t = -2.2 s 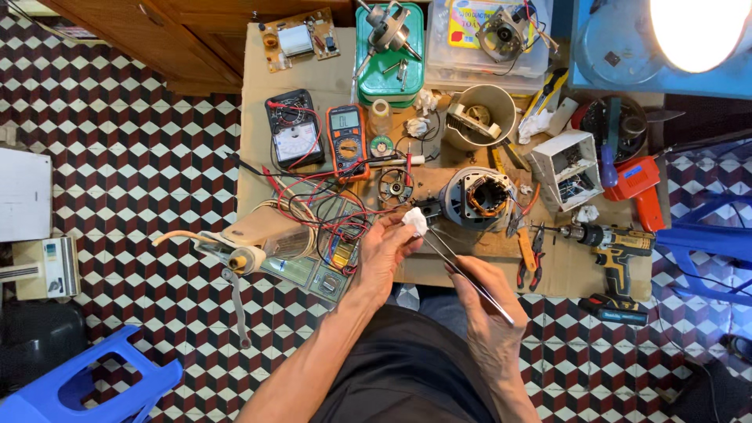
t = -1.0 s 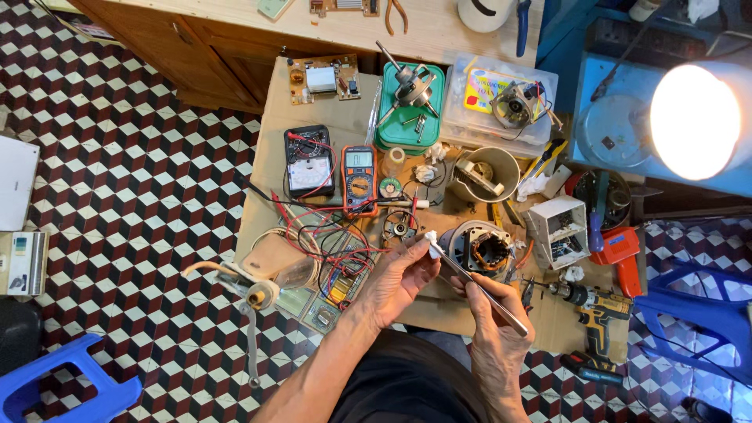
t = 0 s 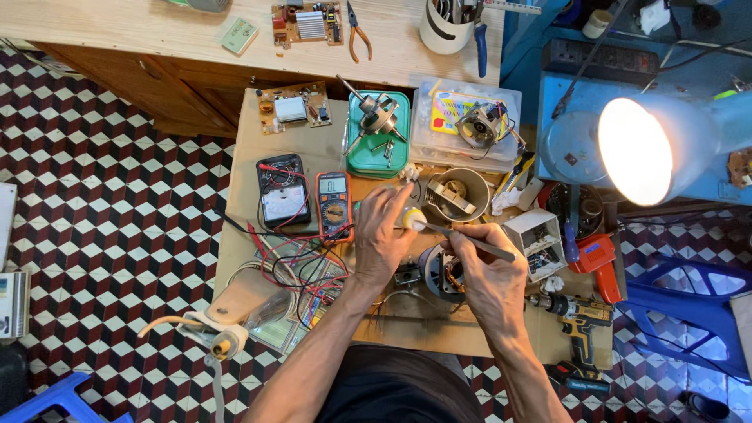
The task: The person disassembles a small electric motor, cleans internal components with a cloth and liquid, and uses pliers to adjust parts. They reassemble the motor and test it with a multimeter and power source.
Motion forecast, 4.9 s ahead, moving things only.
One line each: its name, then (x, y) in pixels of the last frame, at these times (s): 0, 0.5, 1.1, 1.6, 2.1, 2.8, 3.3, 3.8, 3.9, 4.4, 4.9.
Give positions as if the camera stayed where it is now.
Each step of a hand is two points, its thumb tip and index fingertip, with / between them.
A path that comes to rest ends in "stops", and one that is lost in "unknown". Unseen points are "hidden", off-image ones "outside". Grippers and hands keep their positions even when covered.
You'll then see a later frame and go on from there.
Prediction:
metal tweezers: (470, 241) (485, 251) (516, 258) (555, 266) (534, 270) (515, 241) (518, 255) (525, 296) (526, 308) (551, 355) (541, 374)
small white tissue wad: (418, 224) (448, 244) (469, 248) (507, 250) (502, 249) (454, 198) (460, 217) (466, 254) (465, 265) (492, 298) (483, 315)
small clear bottle with yellow neck: (401, 215) (403, 230) (421, 224) (463, 224) (455, 227) (362, 185) stops
left hand: (413, 228)/(408, 186) (408, 237)/(396, 204) (424, 229)/(418, 198) (453, 229)/(473, 194) (457, 243)/(466, 199) (380, 193)/(360, 172) (376, 188)/(356, 172) (381, 278)/(375, 268) (381, 299)/(379, 291) (366, 277)/(363, 274) (367, 245)/(358, 239)
right hand: (456, 235)/(453, 232) (461, 242)/(457, 239) (487, 248)/(484, 244) (524, 253)/(520, 250) (513, 260)/(511, 255) (506, 236)/(505, 232) (514, 251)/(513, 247) (524, 290)/(524, 286) (526, 304)/(528, 300) (551, 353)/(550, 352) (543, 372)/(542, 365)

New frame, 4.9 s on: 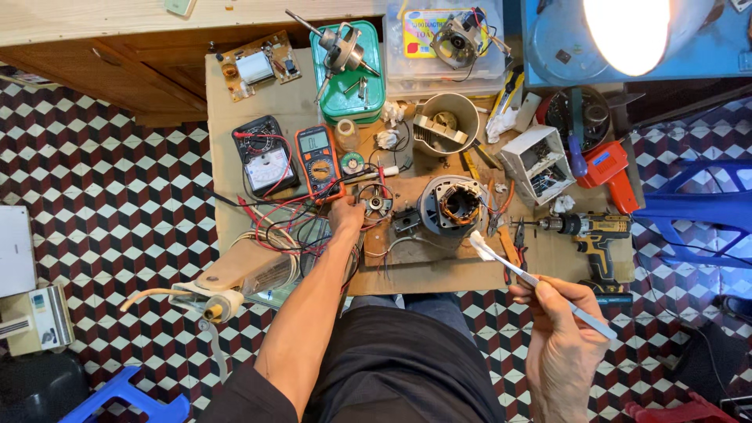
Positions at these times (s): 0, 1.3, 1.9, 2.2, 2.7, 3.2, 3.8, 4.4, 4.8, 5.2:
metal tweezers: (546, 290) (637, 161) (617, 157) (625, 153) (595, 164) (584, 163) (555, 157) (484, 137) stops
small white tissue wad: (479, 243) (552, 134) (561, 130) (558, 131) (531, 144) (522, 145) (507, 136) (470, 132) (478, 132) (479, 132)
round metal motor end bracket: (375, 202) (531, 129) (535, 130) (530, 136) (519, 146) (513, 148) (495, 141) (472, 132) stops
left hand: (363, 204)/(353, 200) (495, 108)/(517, 105) (523, 115)/(521, 114) (506, 118)/(517, 116) (494, 127)/(505, 128) (498, 133)/(500, 133) (479, 122)/(487, 130) (464, 113)/(463, 119) (482, 135)/(467, 116) (473, 137)/(461, 119)
right hand: (548, 288)/(547, 281) (631, 156)/(624, 152) (602, 157)/(602, 144) (609, 157)/(605, 146) (577, 165)/(573, 158) (572, 157)/(566, 154) (557, 167)/(548, 152) (504, 152)/(498, 137) (499, 141)/(503, 141) (499, 141)/(504, 142)

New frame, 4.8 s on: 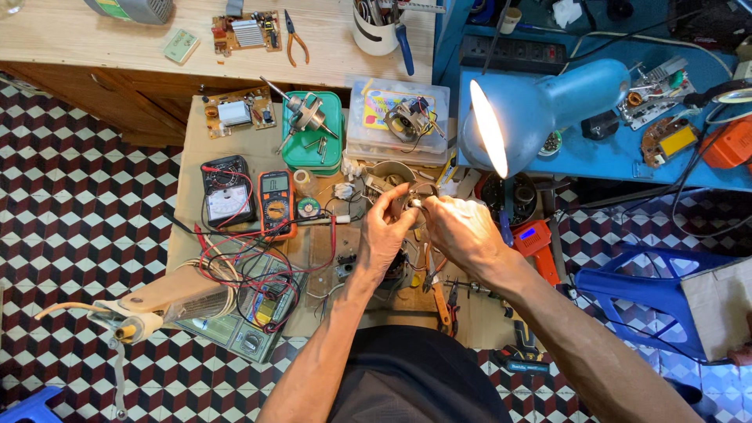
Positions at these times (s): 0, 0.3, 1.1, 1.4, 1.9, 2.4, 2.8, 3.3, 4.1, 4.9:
left hand: (416, 207)/(409, 188) (412, 206)/(405, 189) (402, 205)/(396, 188) (402, 205)/(395, 187) (407, 207)/(404, 191) (414, 210)/(411, 191) (411, 208)/(407, 191) (401, 202)/(392, 184) (400, 206)/(395, 186) (405, 206)/(403, 186)
right hand: (431, 214)/(436, 215) (432, 214)/(437, 215) (426, 218)/(425, 202) (431, 219)/(429, 207) (434, 225)/(435, 215) (428, 212)/(426, 215) (427, 211)/(428, 211) (416, 210)/(418, 212) (422, 220)/(423, 208) (419, 215)/(418, 220)

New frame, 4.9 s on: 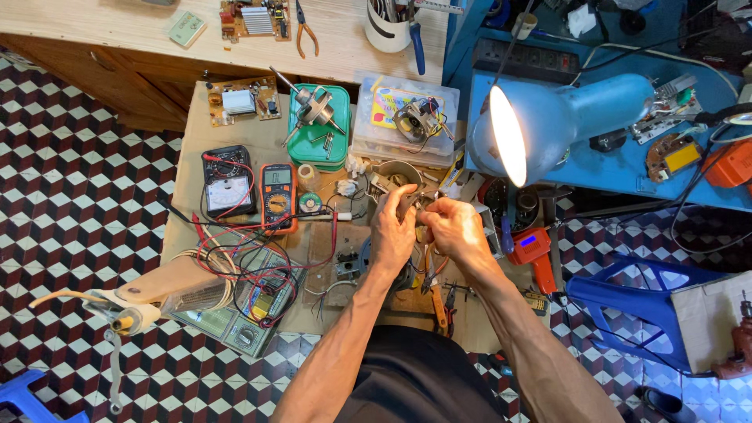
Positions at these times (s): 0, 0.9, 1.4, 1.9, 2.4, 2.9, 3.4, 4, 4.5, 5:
round metal motor end bracket: (414, 206) (405, 202) (406, 206) (410, 203) (410, 208) (410, 207) (410, 205) (416, 197) (449, 217) (460, 217)
left hand: (410, 205)/(408, 185) (398, 209)/(395, 189) (404, 209)/(401, 191) (409, 209)/(404, 191) (408, 211)/(405, 192) (409, 210)/(404, 191) (407, 209)/(403, 190) (414, 208)/(412, 187) (453, 240)/(432, 180) (483, 229)/(450, 191)
right hand: (424, 215)/(422, 219) (417, 214)/(421, 218) (415, 216)/(414, 222) (430, 223)/(432, 219) (424, 221)/(429, 215) (423, 219)/(428, 220) (423, 216)/(424, 229) (427, 215)/(431, 214) (465, 231)/(453, 232) (466, 232)/(469, 224)

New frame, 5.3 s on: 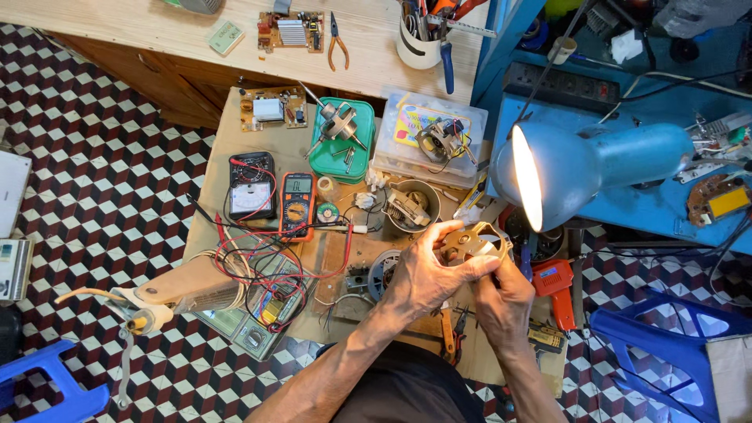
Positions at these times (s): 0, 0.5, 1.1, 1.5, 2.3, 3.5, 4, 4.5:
metal tweezers: hidden hidden (475, 324) (469, 315) (473, 305) (471, 309) (470, 309) (468, 330)
small white tissue wad: hidden hidden hidden (443, 259) (461, 255) (462, 270) (460, 272) (455, 278)
round metal motor end bracket: (471, 247) (465, 251) (455, 259) (418, 210) (412, 210) (464, 190) (470, 195) (497, 190)
left hand: (491, 266)/(462, 223) (483, 260)/(452, 225) (454, 274)/(452, 216) (396, 209)/(420, 185) (379, 198)/(432, 202) (479, 218)/(446, 150) (484, 221)/(473, 156) (524, 222)/(489, 140)
right hand: (480, 263)/(474, 259) (471, 263)/(473, 257) (471, 258)/(459, 265) (458, 264)/(447, 269) (475, 263)/(460, 267) (474, 277)/(464, 279) (471, 279)/(461, 281) (470, 284)/(459, 287)

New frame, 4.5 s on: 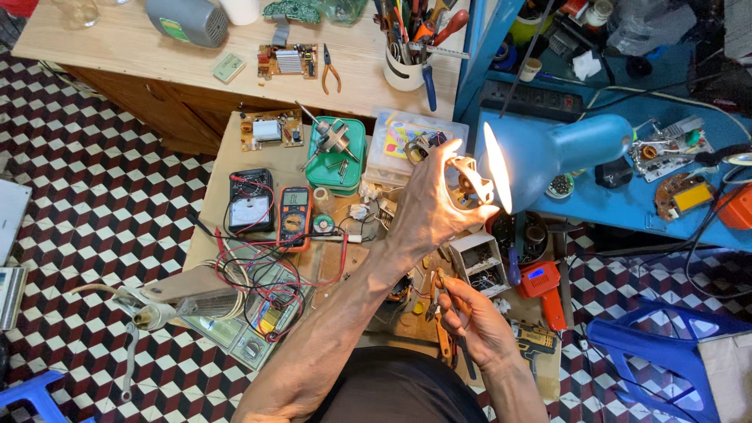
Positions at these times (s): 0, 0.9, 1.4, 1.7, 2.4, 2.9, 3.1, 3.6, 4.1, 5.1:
round metal motor end bracket: (466, 183) (469, 178) (468, 179) (471, 179) (472, 180) (473, 183) (471, 183) (473, 175) (468, 172) (441, 187)
left hand: (493, 211)/(456, 140) (497, 210)/(455, 126) (494, 204)/(449, 126) (497, 209)/(461, 137) (495, 220)/(471, 133) (489, 226)/(483, 152) (490, 224)/(476, 146) (503, 215)/(461, 136) (503, 202)/(453, 135) (397, 152)/(457, 168)

